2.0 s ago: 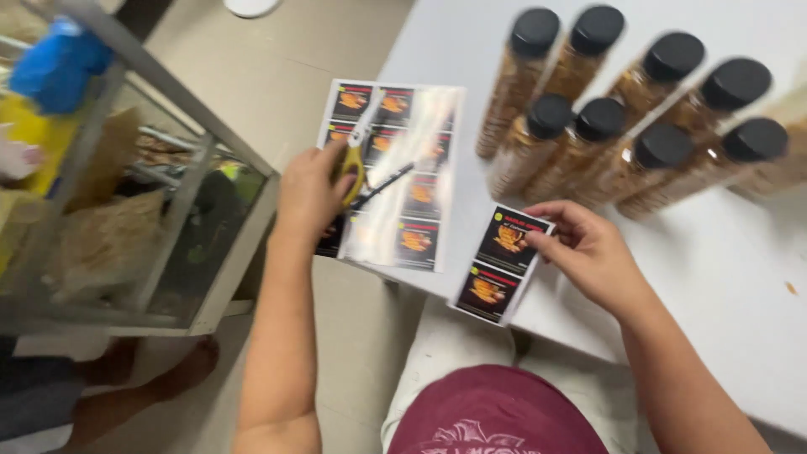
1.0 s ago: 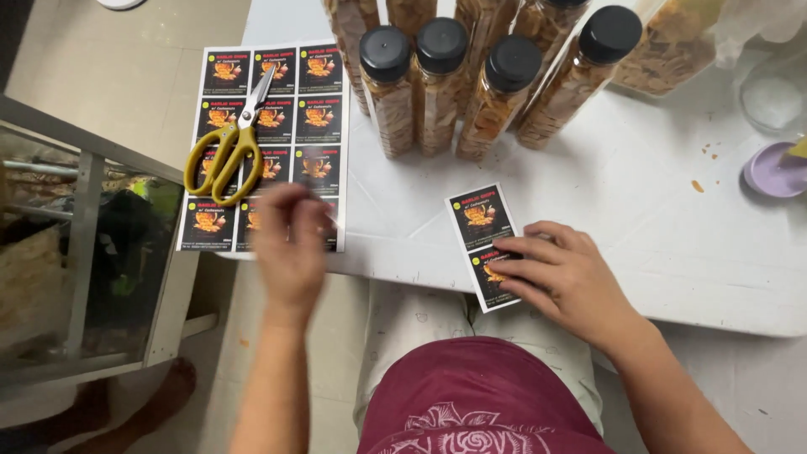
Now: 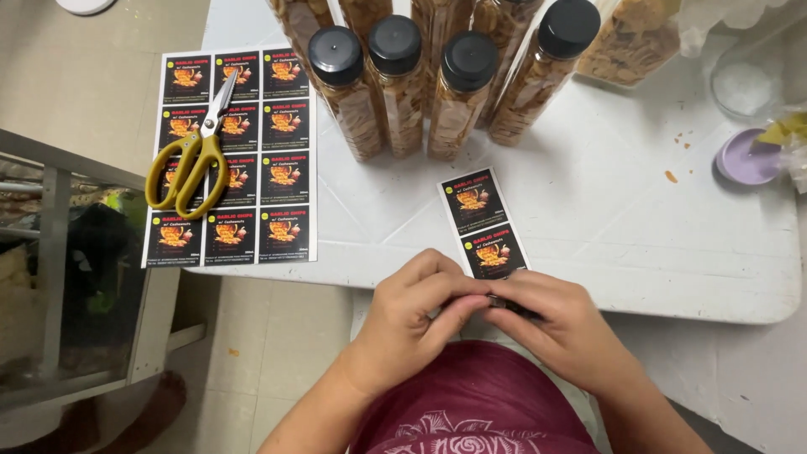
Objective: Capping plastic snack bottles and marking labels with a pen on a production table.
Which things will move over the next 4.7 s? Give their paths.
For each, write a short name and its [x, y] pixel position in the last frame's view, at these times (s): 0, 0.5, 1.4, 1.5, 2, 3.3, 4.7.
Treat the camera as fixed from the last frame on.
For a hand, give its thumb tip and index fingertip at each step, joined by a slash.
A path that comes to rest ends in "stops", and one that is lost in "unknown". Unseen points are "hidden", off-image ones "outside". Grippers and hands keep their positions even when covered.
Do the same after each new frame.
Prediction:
black pen: [499, 303] [616, 320] [624, 236] [594, 224] [585, 213] [568, 223] [567, 223]
left hand: [477, 294]/[484, 281] [542, 356]/[537, 347] [486, 243]/[474, 214] stops
right hand: [491, 317]/[479, 288] [575, 299]/[528, 332] [556, 194]/[554, 206] [526, 194]/[533, 206] [509, 188]/[524, 209] [512, 188]/[522, 216] [513, 188]/[521, 217]

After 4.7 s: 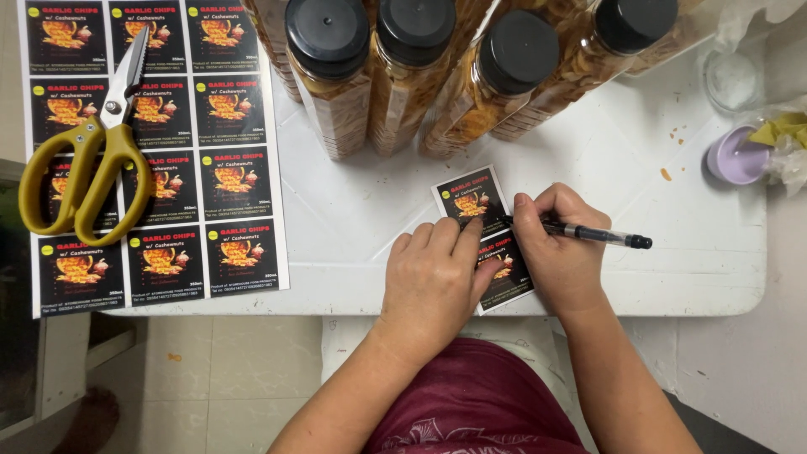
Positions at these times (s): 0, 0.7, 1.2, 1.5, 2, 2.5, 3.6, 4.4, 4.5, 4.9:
black pen: [579, 232] [579, 232] [616, 213] [589, 218] [595, 218] [595, 216] [593, 216] [617, 215] [633, 231] [648, 312]
left hand: [494, 264]/[477, 222] [493, 264]/[477, 222] [499, 264]/[478, 224] [500, 263]/[479, 224] [499, 263]/[479, 223] [501, 261]/[480, 223] [501, 262]/[480, 223] [452, 249]/[472, 224] [466, 267]/[483, 235] [526, 342]/[527, 327]
right hand: [522, 192]/[530, 226] [522, 193]/[530, 226] [572, 169]/[563, 190] [524, 188]/[537, 213] [537, 182]/[538, 214] [535, 183]/[537, 213] [533, 183]/[535, 213] [592, 179]/[561, 207] [642, 190]/[576, 220] [644, 272]/[583, 307]

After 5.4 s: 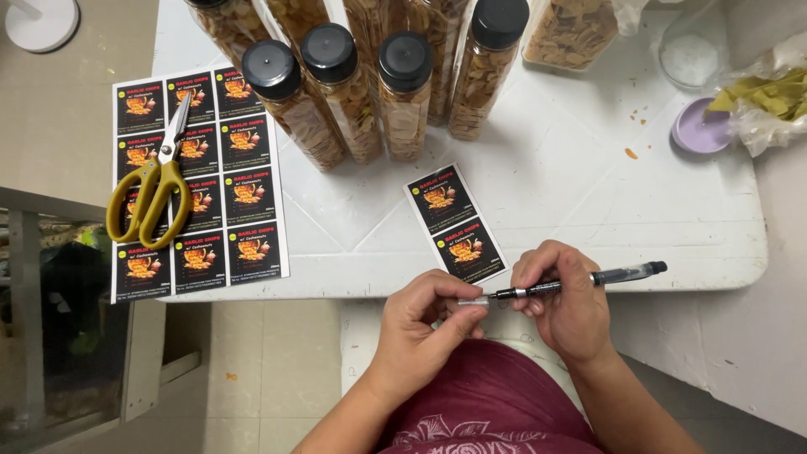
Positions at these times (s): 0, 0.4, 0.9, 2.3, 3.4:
black pen: [577, 282] [565, 289] [571, 316] [602, 396] [585, 385]
clear pen cap: [473, 301] [479, 303] [491, 323] hidden hidden
left hand: [482, 311]/[477, 297] [486, 312]/[477, 302] [501, 330]/[491, 326] [514, 386]/[502, 373] [504, 374]/[495, 360]
right hand: [566, 249]/[524, 286] [553, 261]/[516, 292] [550, 287]/[522, 319] [567, 371]/[529, 384] [546, 356]/[516, 374]

